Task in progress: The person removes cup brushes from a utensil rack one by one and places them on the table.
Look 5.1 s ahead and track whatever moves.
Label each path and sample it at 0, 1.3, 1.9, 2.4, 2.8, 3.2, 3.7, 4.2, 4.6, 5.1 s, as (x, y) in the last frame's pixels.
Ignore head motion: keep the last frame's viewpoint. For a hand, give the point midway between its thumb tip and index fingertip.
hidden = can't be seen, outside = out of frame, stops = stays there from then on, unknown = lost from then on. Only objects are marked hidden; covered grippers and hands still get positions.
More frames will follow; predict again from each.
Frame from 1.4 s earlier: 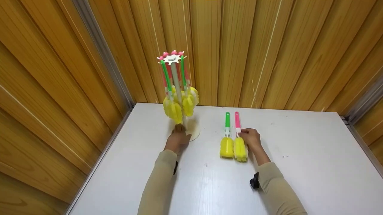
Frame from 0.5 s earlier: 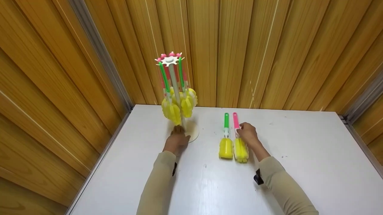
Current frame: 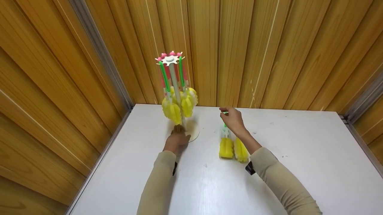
right hand: (224, 112) (191, 96) (187, 89) (186, 89) (188, 90) (191, 92) stops

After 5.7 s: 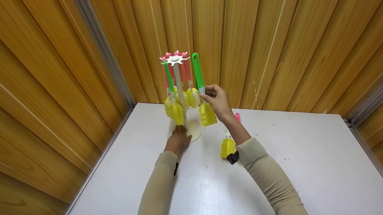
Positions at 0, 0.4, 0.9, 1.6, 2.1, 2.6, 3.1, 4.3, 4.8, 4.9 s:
green-handled yellow sponge brush: (202, 91) (204, 96) (209, 99) (222, 103) (232, 110) (247, 115) (256, 123) (256, 131) (254, 133) (253, 133)
right hand: (205, 94) (208, 98) (212, 102) (226, 105) (236, 110) (251, 114) (260, 120) (261, 130) stops

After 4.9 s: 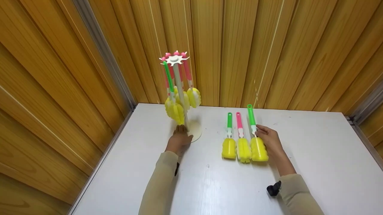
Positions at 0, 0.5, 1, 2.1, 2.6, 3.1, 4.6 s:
right hand: (260, 130) (258, 130) (256, 132) (257, 133) (257, 133) (256, 134) (244, 121)

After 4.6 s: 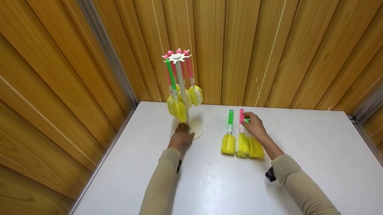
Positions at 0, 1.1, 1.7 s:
right hand: (246, 119) (200, 93) (194, 79)

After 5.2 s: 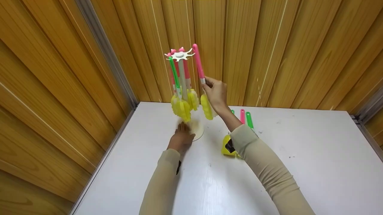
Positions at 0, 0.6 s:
pink-handled yellow sponge brush: (203, 82) (207, 89)
right hand: (206, 81) (210, 89)

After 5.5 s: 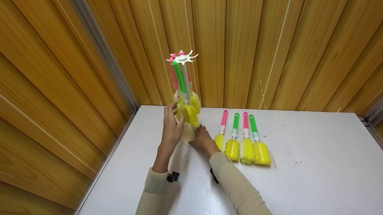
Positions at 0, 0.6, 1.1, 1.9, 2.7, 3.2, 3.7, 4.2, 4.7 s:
left hand: (183, 110) (185, 104) (190, 103) (188, 95) (184, 97) stops

